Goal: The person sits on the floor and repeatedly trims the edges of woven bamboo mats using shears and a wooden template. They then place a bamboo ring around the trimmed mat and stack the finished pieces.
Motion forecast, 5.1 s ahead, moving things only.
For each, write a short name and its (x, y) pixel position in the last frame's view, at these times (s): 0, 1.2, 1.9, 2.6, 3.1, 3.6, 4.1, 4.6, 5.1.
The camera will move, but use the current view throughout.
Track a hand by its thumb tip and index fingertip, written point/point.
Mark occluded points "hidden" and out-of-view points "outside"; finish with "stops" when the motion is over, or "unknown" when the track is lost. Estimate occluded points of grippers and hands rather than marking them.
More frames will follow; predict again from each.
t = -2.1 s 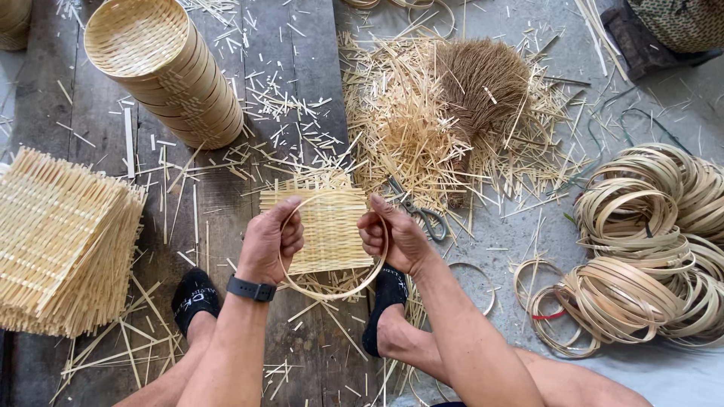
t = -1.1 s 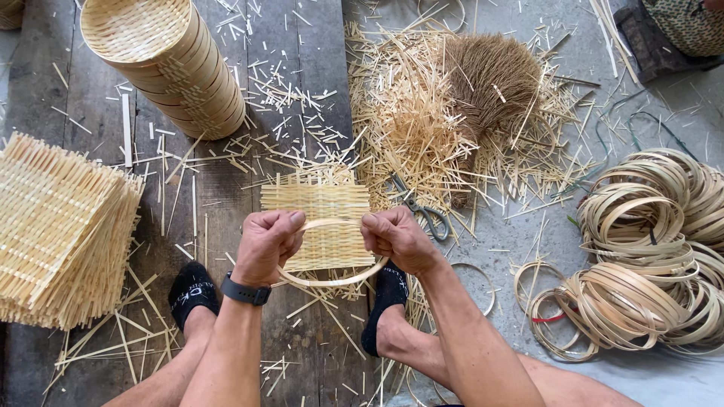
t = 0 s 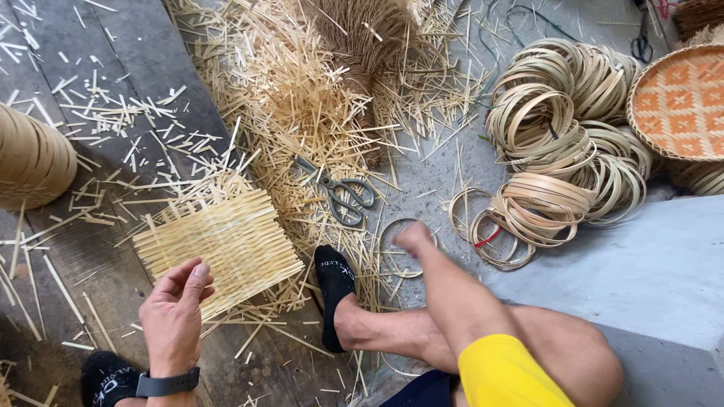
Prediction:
bamboo ring: (407, 248) (271, 301) (212, 262) (241, 286) (226, 266) (242, 293) (223, 258) (225, 259) (228, 260)
left hand: (200, 268)/(199, 259) (160, 254)/(222, 247) (116, 256)/(153, 257) (166, 244)/(179, 265) (149, 250)/(163, 273) (192, 246)/(198, 266) (158, 259)/(163, 256) (181, 274)/(172, 269) (187, 276)/(177, 276)
right hand: (391, 239)/(405, 245) (246, 252)/(236, 242) (263, 201)/(244, 219) (265, 219)/(262, 248) (275, 210)/(264, 241) (264, 223)/(267, 253) (258, 223)/(258, 217) (257, 234)/(255, 226) (261, 232)/(261, 227)

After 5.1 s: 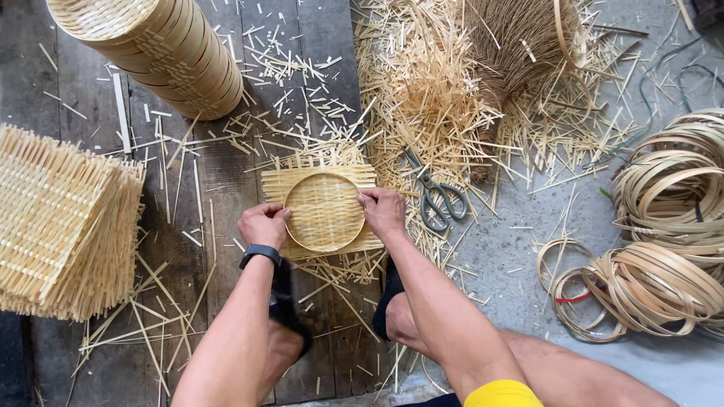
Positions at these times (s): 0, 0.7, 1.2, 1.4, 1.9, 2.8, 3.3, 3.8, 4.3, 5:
woven bamboo mat: (322, 211) (322, 211) (317, 188) (328, 183) (323, 201) (330, 223) (326, 211) stops
metal shears: (431, 189) (431, 189) (431, 189) (431, 189) (431, 189) (431, 197) (425, 210) (373, 217) (376, 210) (387, 208)
left hand: (287, 211)/(280, 208) (285, 210)/(279, 207) (312, 171)/(314, 162) (317, 167)/(319, 162) (313, 164)/(314, 167) (317, 257)/(315, 245) (346, 231)/(336, 184) (354, 226)/(309, 194) (345, 236)/(328, 190) (351, 226)/(307, 192)
right hand: (361, 198)/(362, 194) (356, 194)/(360, 187) (321, 239)/(307, 187) (316, 233)/(306, 189) (324, 161)/(330, 178) (442, 224)/(450, 214) (423, 236)/(432, 226) (389, 224)/(402, 207) (399, 210)/(407, 205) (399, 213)/(416, 203)

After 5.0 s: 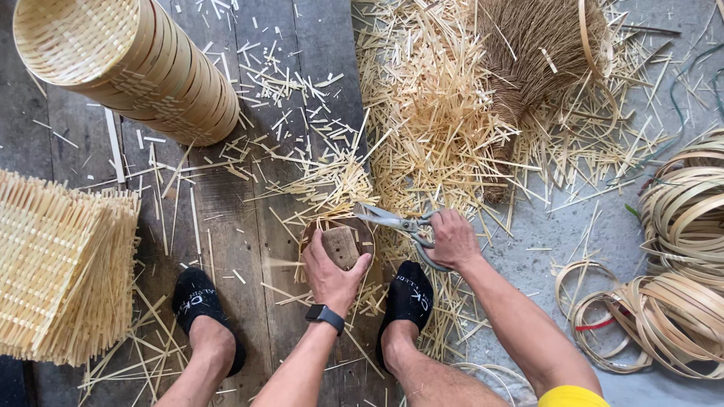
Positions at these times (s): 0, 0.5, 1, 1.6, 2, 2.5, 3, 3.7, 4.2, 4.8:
bamboo ring: (338, 246) (341, 245) (346, 247) (345, 243) (346, 241) (345, 247) (347, 251) (346, 254) (350, 253) (358, 260)
round wooden template: (339, 246) (346, 245) (349, 247) (347, 246) (348, 246) (346, 248) (348, 252) (348, 256) (352, 254) (355, 264)
metal shears: (405, 226) (401, 225) (396, 228) (397, 226) (394, 223) (397, 228) (408, 231) (409, 235) (430, 207) (447, 213)
left hand: (365, 260)/(318, 227) (359, 268)/(336, 226) (351, 272)/(346, 226) (365, 270)/(353, 224) (360, 272)/(335, 220) (362, 274)/(340, 219) (358, 270)/(344, 221) (351, 283)/(363, 237) (363, 277)/(354, 233) (352, 227)/(345, 223)
right hand: (417, 238)/(436, 227) (419, 236)/(431, 222) (418, 241)/(431, 230) (423, 235)/(432, 229) (421, 235)/(429, 227) (422, 231)/(427, 227) (428, 236)/(434, 232) (429, 240)/(438, 237) (433, 228)/(456, 224) (384, 244)/(387, 245)

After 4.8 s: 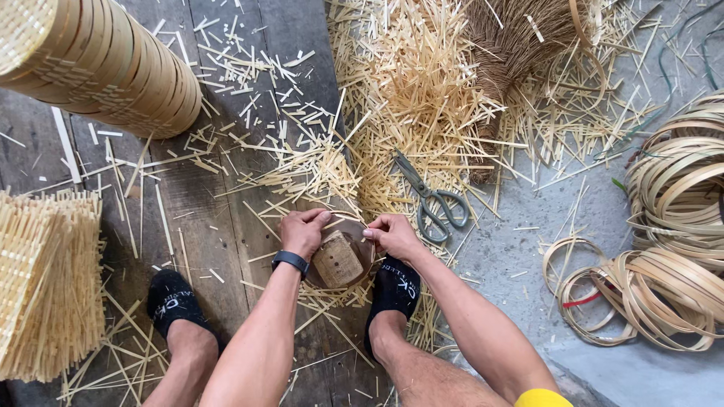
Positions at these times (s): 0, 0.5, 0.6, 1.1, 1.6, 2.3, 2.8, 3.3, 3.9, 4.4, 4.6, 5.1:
bamboo ring: (338, 249) (331, 248) (330, 250) (330, 242) (325, 237) (271, 236) (281, 233) outside outside outside stops
woven bamboo mat: hidden hidden hidden hidden (313, 232) (271, 236) (281, 233) outside outside outside stops
round wooden template: (338, 256) (338, 256) (338, 256) (329, 241) (336, 243) (376, 223) (370, 249) (369, 259) (368, 258) (319, 228) (323, 237) (313, 239)
left hand: (329, 215)/(323, 211) (297, 248)/(292, 244) (300, 255)/(293, 250) (312, 265)/(316, 261) (316, 270)/(311, 256) (227, 241)/(244, 234) (255, 279)/(278, 250) (2, 63)/(36, 59) (9, 71)/outside (282, 231)/(277, 217) (160, 235)/(109, 210) outside
right hand: (364, 231)/(367, 231) (361, 250)/(363, 246) (362, 249)/(363, 245) (363, 251)/(359, 254) (366, 242)/(367, 236) (397, 235)/(388, 215) (393, 257)/(398, 228) (393, 265)/(391, 239) (392, 260)/(388, 231) (346, 229)/(341, 228) (352, 243)/(349, 236) (358, 248)/(353, 245)

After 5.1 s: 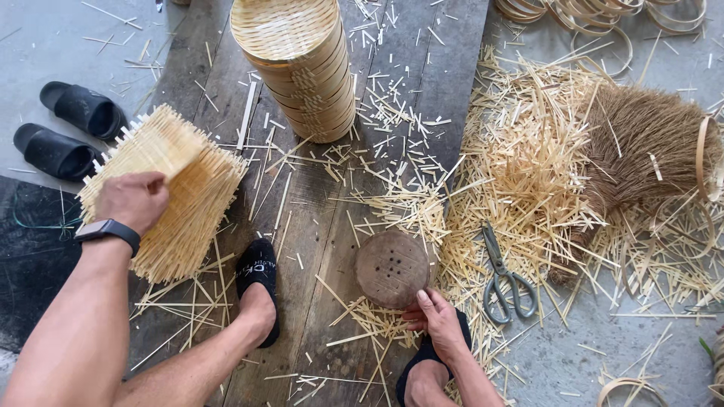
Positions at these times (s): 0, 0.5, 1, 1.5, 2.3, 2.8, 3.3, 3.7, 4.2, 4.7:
woven bamboo mat: (153, 158) (326, 206) (266, 215) (266, 213) (390, 265) (386, 266) (382, 264) (381, 262) (397, 261) (397, 261)
left hand: (172, 189)/(161, 177) (294, 198)/(298, 183) (243, 205)/(229, 187) (250, 209)/(237, 187) (387, 318)/(400, 296) (354, 260)/(347, 252) (356, 259)/(342, 246) (356, 259)/(338, 247) (382, 266)/(368, 227) (398, 290)/(395, 265)
right hand: (421, 292)/(413, 290) (440, 288)/(429, 285) (435, 291)/(426, 290) (436, 293)/(427, 291) (428, 271)/(427, 261) (425, 267)/(430, 258) (424, 273)/(430, 260) (425, 270)/(436, 257) (498, 306)/(510, 299) outside

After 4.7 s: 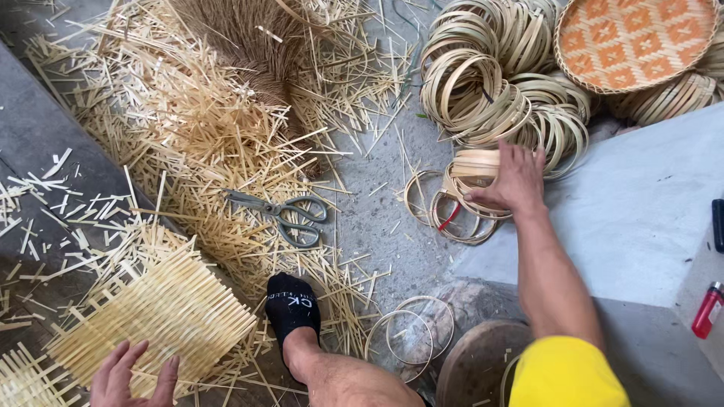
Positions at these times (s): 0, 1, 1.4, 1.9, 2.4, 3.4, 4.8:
bundle of bamboo rings with red tie: (477, 187) (426, 225) (418, 235) stops
bamboo ring: hidden (357, 197) (355, 197) (320, 239) (227, 270) outside (115, 362)
left hand: (175, 359)/(145, 349) (165, 362)/(141, 353) (181, 359)/(165, 348) (290, 273)/(290, 257) (178, 289)/(202, 272) outside/(64, 396) (25, 380)/(48, 396)
right hand: (461, 199)/(498, 148) (365, 222)/(364, 216) (395, 167)/(380, 174) (358, 206)/(346, 203) (356, 207)/(369, 187) outside (137, 272)/(160, 299)

